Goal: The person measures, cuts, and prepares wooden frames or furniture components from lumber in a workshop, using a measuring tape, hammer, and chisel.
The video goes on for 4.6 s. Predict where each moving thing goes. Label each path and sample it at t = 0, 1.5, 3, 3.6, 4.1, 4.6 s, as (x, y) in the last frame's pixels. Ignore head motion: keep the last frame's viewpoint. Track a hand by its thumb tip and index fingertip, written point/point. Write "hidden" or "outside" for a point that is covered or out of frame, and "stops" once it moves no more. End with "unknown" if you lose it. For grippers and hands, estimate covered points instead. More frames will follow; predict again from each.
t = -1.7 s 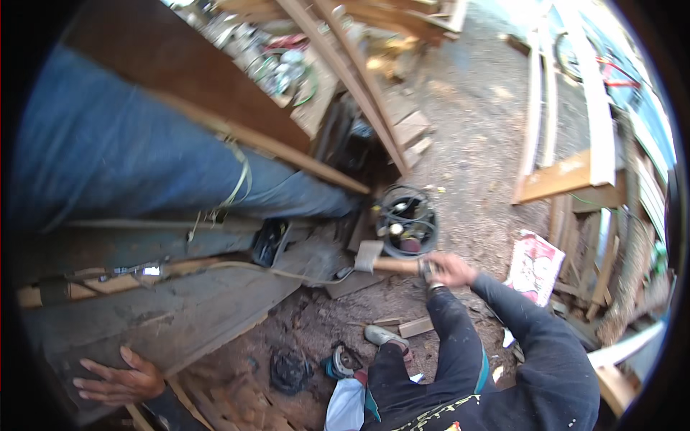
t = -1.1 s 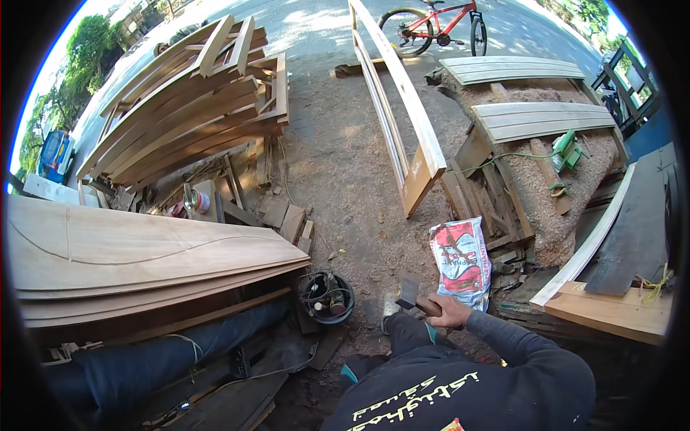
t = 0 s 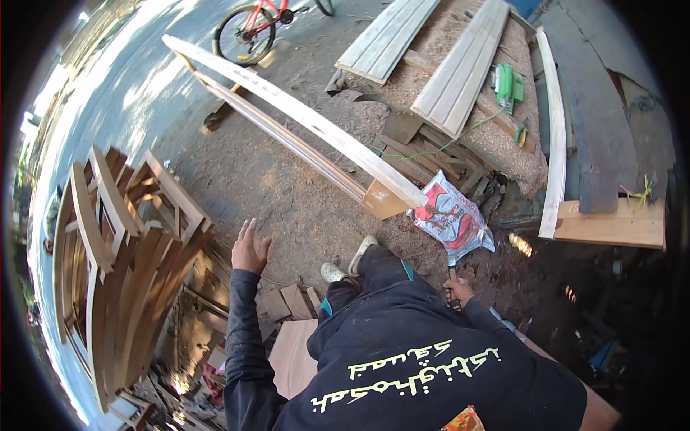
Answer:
hatchet with wooden handle: (454, 282) (400, 234) (436, 191) (459, 190) (463, 210) (443, 199)
long pale wide plank: (296, 110) (315, 136) (273, 94) (285, 103) (287, 107) (291, 118)
long brown grooved rail: (286, 135) hidden (265, 120) (267, 123) (269, 126) (274, 127)
long grooved stile with mortise: (280, 142) hidden (261, 112) (262, 118) (262, 116) (268, 116)
short grooved wooden crosspiece: (185, 61) hidden (187, 27) (181, 48) stops
left hand: (267, 240)/(252, 220) (355, 169)/(368, 165) (381, 172)/(384, 170) (281, 111)/(301, 118) (282, 108)/(297, 104) (279, 105)/(296, 103)
right hand: (446, 284)/(448, 284) (392, 235)/(397, 232) (425, 212)/(439, 193) (440, 207)/(459, 190) (448, 217)/(463, 213) (434, 200)/(447, 203)

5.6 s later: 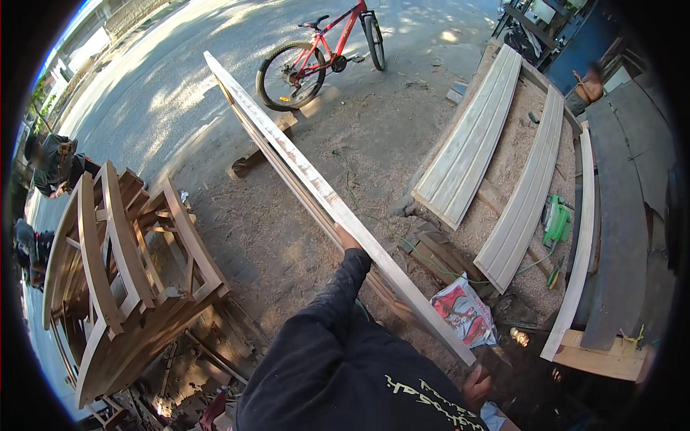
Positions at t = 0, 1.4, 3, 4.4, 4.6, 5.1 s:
hatchet with wooden handle: (485, 369) (469, 374) (478, 388) (492, 338) (493, 328) (459, 332)
long pale wide plank: (329, 203) (313, 211) (349, 220) (419, 252) (413, 248) (385, 249)
left hand: (336, 222)/(350, 214) (326, 238)/(351, 245) (357, 245)/(375, 244) (341, 348)/(346, 355) (351, 346)/(352, 350) (345, 371)/(342, 375)
right hand: (470, 370)/(479, 370) (463, 359)/(471, 355) (476, 387)/(481, 379) (492, 318)/(486, 320) (493, 313)/(489, 316) (462, 315)/(460, 317)

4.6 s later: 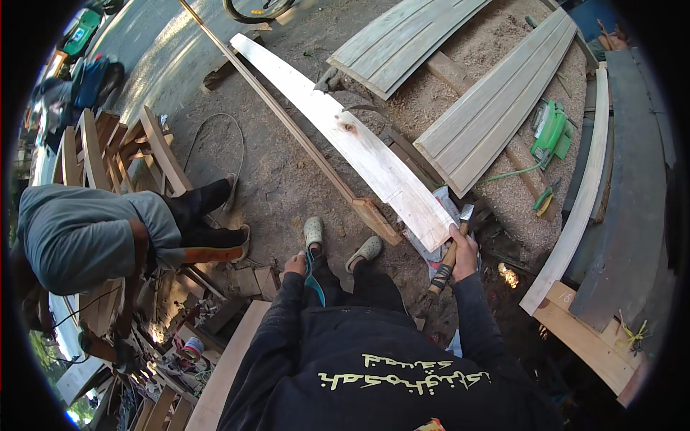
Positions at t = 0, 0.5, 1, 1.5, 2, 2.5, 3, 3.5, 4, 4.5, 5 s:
hatchet with wooden handle: (453, 248) (428, 251) (431, 252) (433, 280) hidden hidden hidden (268, 63) (207, 35) (184, 11) (195, 21)
long pale wide plank: (347, 131) (345, 146) (340, 134) (291, 79) stops
left hand: (299, 250)/(302, 256) (287, 277)/(286, 282) (307, 285)/(296, 285) (337, 275)/(327, 272) (307, 249)/(302, 250) (220, 235)/(221, 240) (215, 219)/(222, 225) (180, 161)/(186, 167) (153, 105)/(155, 110) (160, 100)/(164, 105) (165, 88)/(169, 93)
right hand: (453, 227)/(449, 230) (432, 231)/(431, 234) (432, 232)/(432, 231) (423, 274)/(426, 276) (413, 298)/(416, 302) (350, 248)/(353, 254) (344, 192)/(352, 195) (259, 74)/(270, 70) (201, 45)/(206, 43) (182, 15)/(184, 14) (191, 25)/(196, 24)

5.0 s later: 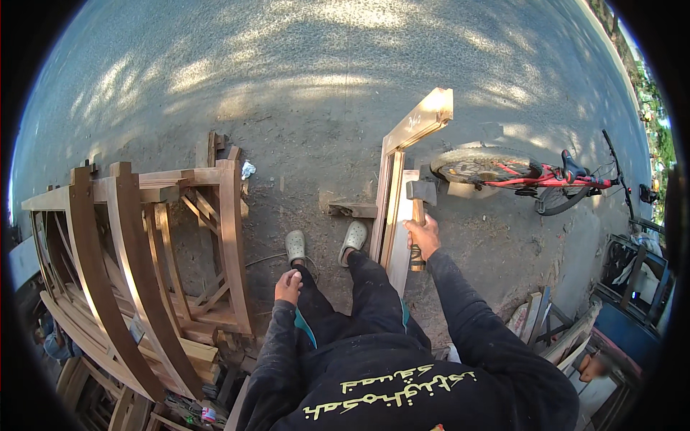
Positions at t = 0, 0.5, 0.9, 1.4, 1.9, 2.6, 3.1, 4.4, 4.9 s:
hatchet with wooden handle: (418, 210) (405, 224) (404, 225) (408, 225) (408, 221) (415, 269) (367, 363) (349, 358) (341, 361)
long brown grooved rail: (391, 215) (372, 262) (363, 264) (363, 267) (363, 270) (323, 269) (329, 262) (303, 273) (364, 327)
short grooved wooden crosspiece: (420, 121) (420, 121) (419, 111) (401, 101) (396, 115) (396, 105) stops
left hand: (299, 272)/(298, 271) (404, 172)/(378, 111) (458, 102)/(464, 79) (448, 91)/(456, 68) (454, 153)/(462, 115) (426, 213)/(417, 204) (391, 170)/(385, 170) (366, 166)/(362, 167) (361, 176)/(355, 172)
right hand: (408, 221)/(413, 220) (393, 225)/(401, 228) (389, 225)/(395, 225) (398, 228)/(401, 228) (394, 219)/(396, 222) (402, 281)/(410, 276) (354, 365)/(361, 361) (356, 356)/(351, 354) (343, 353)/(339, 355)

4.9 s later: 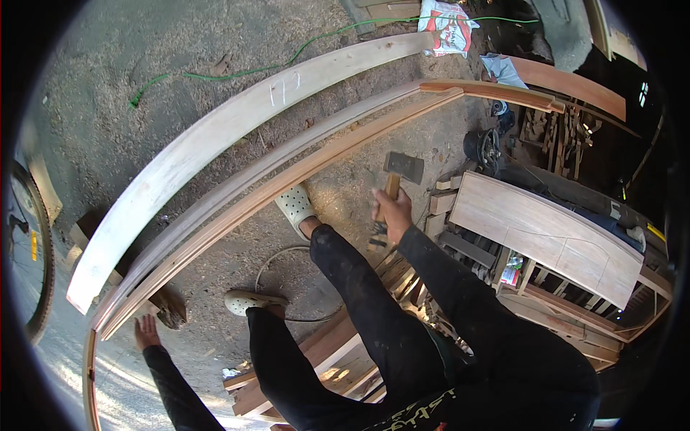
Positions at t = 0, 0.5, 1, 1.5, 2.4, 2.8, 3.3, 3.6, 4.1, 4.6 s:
hatchet with wooden handle: (395, 185) (431, 362) (488, 317) (512, 299) (556, 120) (553, 112) stops
long brown grooved rail: (275, 192) (275, 192) (275, 192) (275, 192) (338, 121) (350, 113) stops
long grooved stile with mortise: (259, 172) (259, 172) (259, 172) (259, 172) (282, 131) hidden hidden hidden hidden hidden
left hand: (131, 318)/(136, 315) (294, 417)/(273, 389) (411, 389)/(404, 383) (471, 343)/(459, 338) (375, 130)/(367, 108) (374, 122)/(374, 109) stops
right hand: (376, 190)/(382, 192) (432, 389)/(428, 361) (492, 330)/(490, 308) (517, 317)/(508, 291) (561, 139)/(564, 123) (555, 129)/(564, 118) (562, 126)/(568, 118) (561, 124)/(568, 118) (555, 131)/(562, 124) (559, 128)/(564, 120)

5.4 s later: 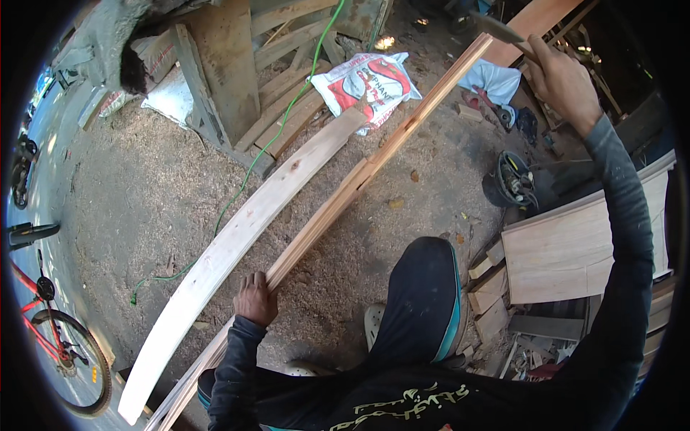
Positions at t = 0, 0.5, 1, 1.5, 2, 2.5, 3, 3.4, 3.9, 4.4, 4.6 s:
hatchet with wooden handle: (517, 41) (437, 221) hidden hidden hidden hidden hidden hidden hidden hidden hidden
long brown grooved rail: (270, 280) (275, 260) (283, 250) (222, 280) hidden hidden hidden hidden hidden hidden hidden
long grooved stile with mortise: (262, 284) (283, 275) (299, 260) (262, 276) stops
left hand: (278, 290)/(264, 280) (253, 288)/(248, 283) (262, 302)/(239, 294) (256, 338)/(234, 319) (394, 365)/(333, 341) unknown
right hand: (533, 59)/(531, 40) (435, 232)/(441, 238) (392, 165)/(380, 152) (385, 138)/(373, 141) (553, 57)/(540, 67) (606, 188)/(596, 195) (605, 292)/(596, 291) (606, 329)/(599, 339) outside/(434, 12) outside/(359, 24) outside/(381, 3)

